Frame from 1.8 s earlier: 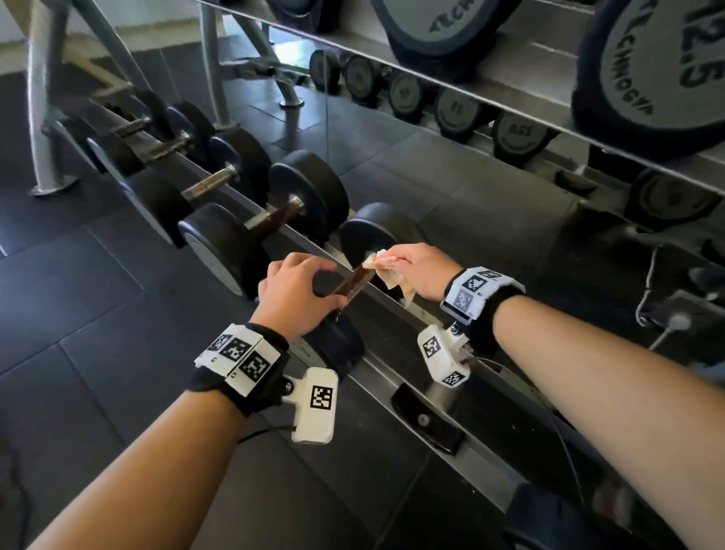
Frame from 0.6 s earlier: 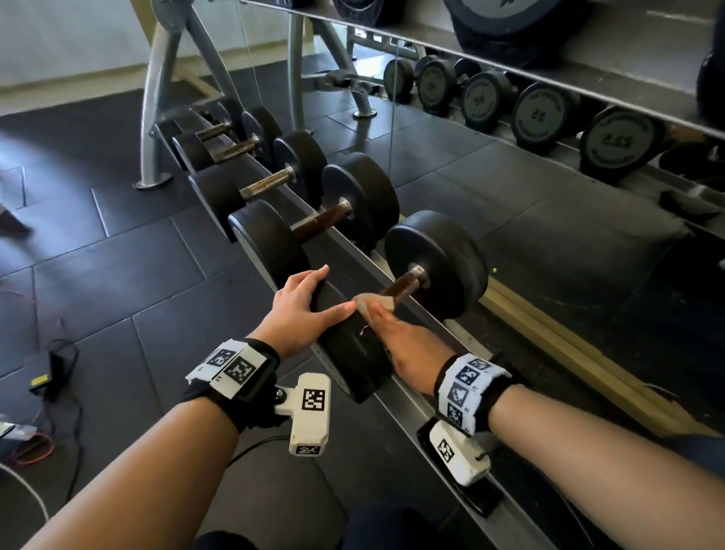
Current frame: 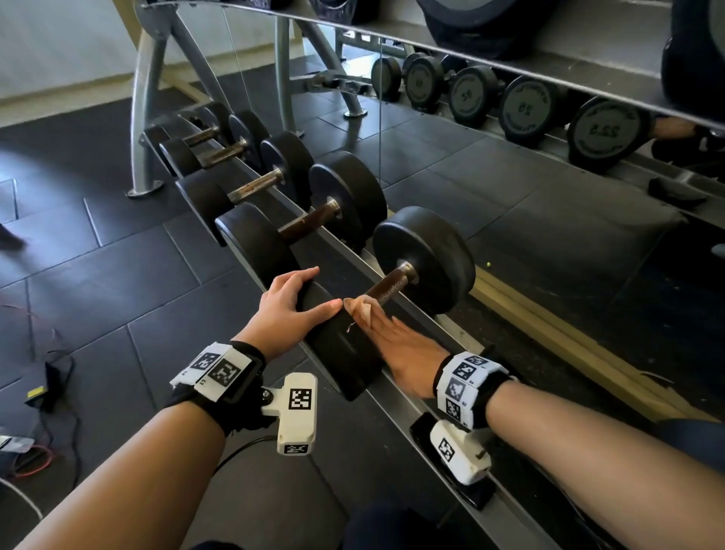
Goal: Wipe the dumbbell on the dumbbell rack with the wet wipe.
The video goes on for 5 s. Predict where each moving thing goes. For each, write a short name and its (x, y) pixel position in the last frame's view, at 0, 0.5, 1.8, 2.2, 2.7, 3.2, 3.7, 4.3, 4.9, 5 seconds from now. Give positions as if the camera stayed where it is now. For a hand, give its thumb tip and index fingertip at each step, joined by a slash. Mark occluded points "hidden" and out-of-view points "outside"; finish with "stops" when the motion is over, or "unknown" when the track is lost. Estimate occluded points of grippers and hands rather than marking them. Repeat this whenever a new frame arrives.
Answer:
crumpled orange-stained wet wipe: (364, 307) (384, 282) (351, 294) (375, 272) (374, 275) (371, 277) (353, 291) (348, 302) (356, 295) (370, 279)
right hand: (388, 368)/(352, 304) (397, 326)/(375, 276) (374, 308)/(343, 297) (394, 291)/(371, 277) (385, 292)/(368, 275) (386, 291)/(366, 282) (365, 295)/(356, 300) (361, 307)/(346, 310) (387, 309)/(345, 291) (401, 302)/(362, 278)

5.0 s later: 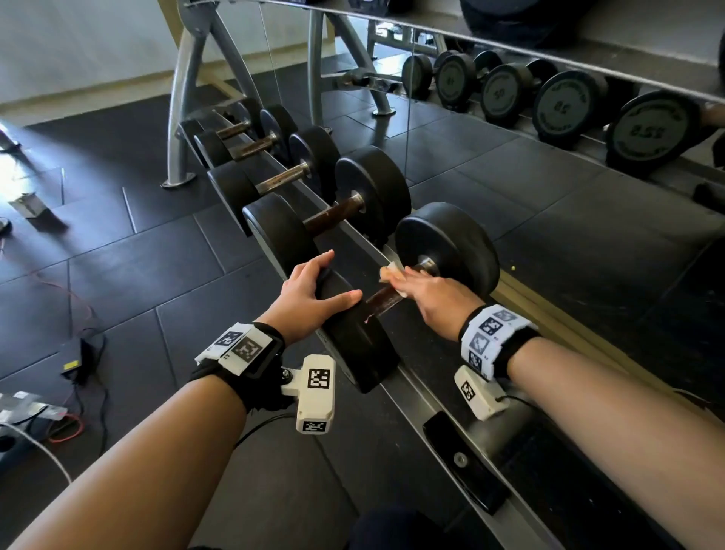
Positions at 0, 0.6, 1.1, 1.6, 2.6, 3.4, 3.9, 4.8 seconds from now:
crumpled orange-stained wet wipe: (391, 273) (426, 313) (425, 303) (416, 304) (421, 310) (400, 315) (417, 302) (424, 292)
right hand: (421, 298)/(383, 271) (434, 311)/(426, 295) (424, 308)/(437, 290) (419, 291)/(426, 277) (428, 298)/(431, 285) (401, 301)/(398, 290) (423, 281)/(419, 272) (418, 276)/(419, 271)

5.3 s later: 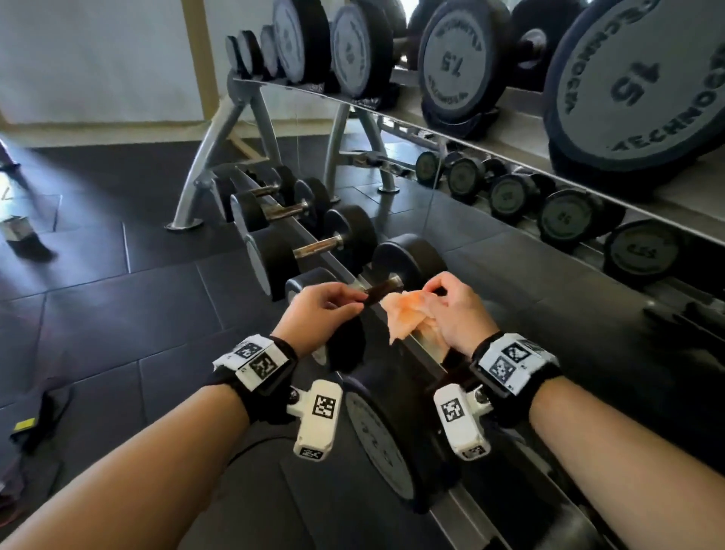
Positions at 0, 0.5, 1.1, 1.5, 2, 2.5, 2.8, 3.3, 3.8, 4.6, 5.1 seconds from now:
crumpled orange-stained wet wipe: (410, 316) (377, 274) (374, 285) (374, 282) (361, 277) (362, 291) (373, 287) (372, 286) (373, 285) (359, 304) (356, 295)
left hand: (360, 308)/(365, 301) (339, 285)/(336, 276) (338, 299)/(340, 270) (337, 300)/(341, 271) (337, 299)/(340, 272) (337, 298)/(340, 271) (338, 299)/(341, 271) (338, 298)/(339, 269) (339, 297)/(334, 261) (337, 297)/(316, 247) (337, 296)/(316, 247)
right hand: (415, 292)/(421, 298) (370, 265)/(376, 263) (373, 271)/(378, 274) (368, 266)/(365, 264) (367, 275)/(355, 265) (366, 295)/(353, 283) (381, 286)/(373, 288) (376, 286)/(373, 290) (378, 288)/(368, 289) (364, 305)/(346, 296) (371, 307)/(348, 294)

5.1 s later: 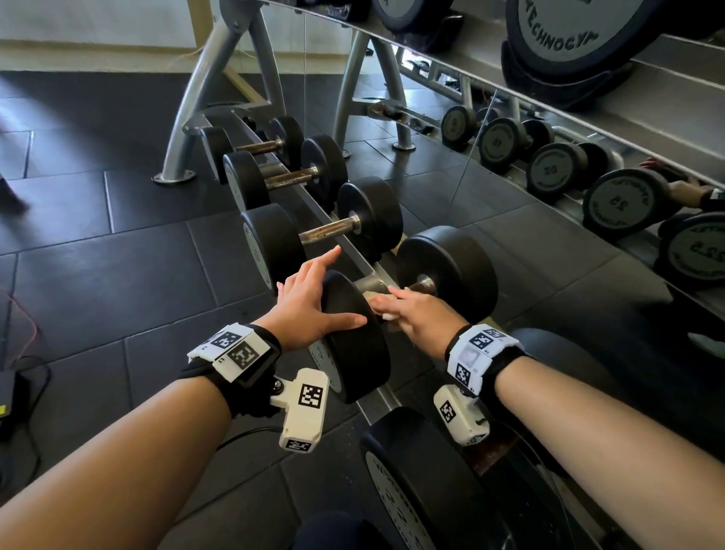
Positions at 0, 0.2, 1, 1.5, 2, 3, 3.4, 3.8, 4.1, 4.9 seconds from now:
crumpled orange-stained wet wipe: (379, 305) (412, 300) (411, 318) (403, 318) (397, 327) (387, 328) (390, 308) (377, 312) (390, 313) (379, 314)
left hand: (360, 318)/(335, 246) (360, 318)/(335, 246) (362, 318)/(344, 253) stops
right hand: (398, 321)/(370, 302) (424, 306)/(400, 286) (423, 292)/(428, 289) (409, 298)/(412, 301) (392, 311)/(395, 309) (376, 318)/(380, 317) (385, 305)/(379, 290) (373, 312)/(367, 302) (385, 305)/(396, 305) (373, 308)/(368, 302)

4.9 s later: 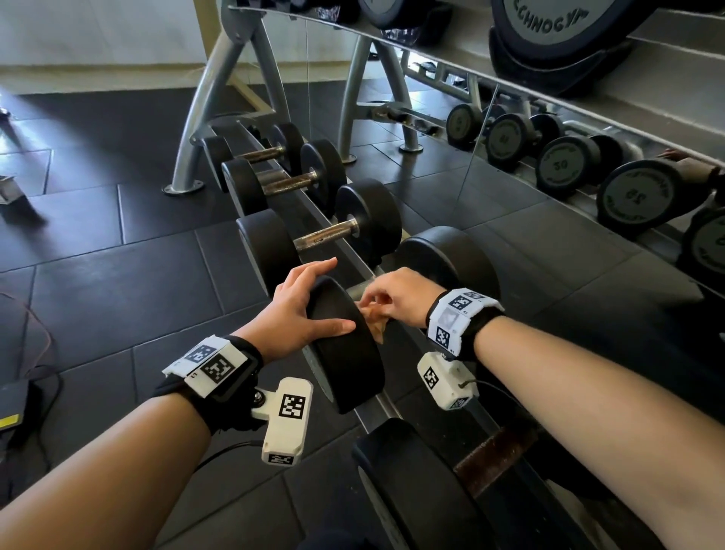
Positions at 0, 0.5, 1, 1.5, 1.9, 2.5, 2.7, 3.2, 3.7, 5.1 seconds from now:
crumpled orange-stained wet wipe: (374, 320) (379, 312) (406, 303) (406, 298) (381, 312) (390, 315) (386, 315) (346, 227) (344, 218) (336, 232)
left hand: (350, 327)/(335, 258) (349, 325)/(333, 257) (349, 325)/(333, 257) (348, 325)/(332, 258) (347, 327)/(330, 260) (346, 326)/(331, 265) (347, 326)/(336, 269) (283, 231)/(289, 221) (284, 243)/(266, 204) (282, 244)/(271, 202)
right hand: (367, 313)/(362, 307) (371, 300)/(365, 302) (395, 292)/(393, 297) (397, 295)/(401, 297) (370, 306)/(370, 305) (380, 299)/(379, 307) (373, 301)/(369, 305) (340, 219)/(335, 218) (342, 210)/(339, 216) (333, 227)/(335, 225)

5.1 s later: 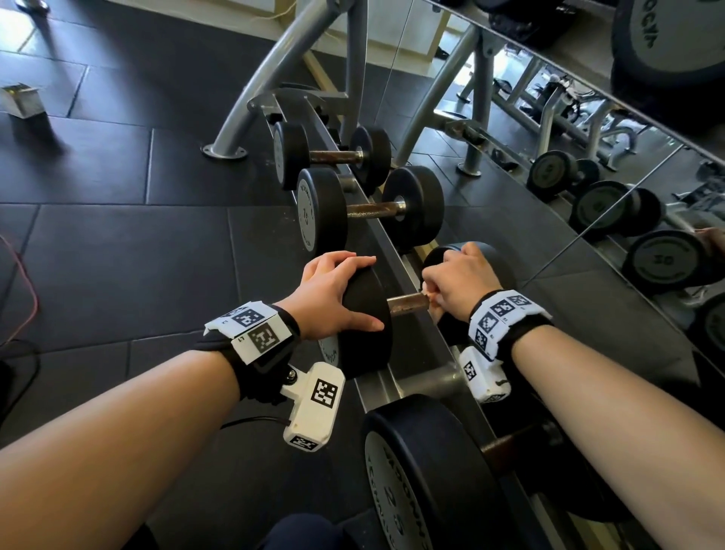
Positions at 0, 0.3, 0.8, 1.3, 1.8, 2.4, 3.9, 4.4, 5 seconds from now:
crumpled orange-stained wet wipe: (433, 304) (426, 308) (396, 309) (394, 307) (392, 306) (392, 305) (391, 300) (393, 304) (398, 309)
right hand: (429, 296)/(434, 295) (419, 297)/(427, 298) (388, 308)/(391, 300) (385, 301)/(391, 299) (383, 298)/(371, 293) (387, 300)/(374, 294) (387, 290)/(376, 293) (388, 293)/(377, 296) (391, 301)/(379, 309)

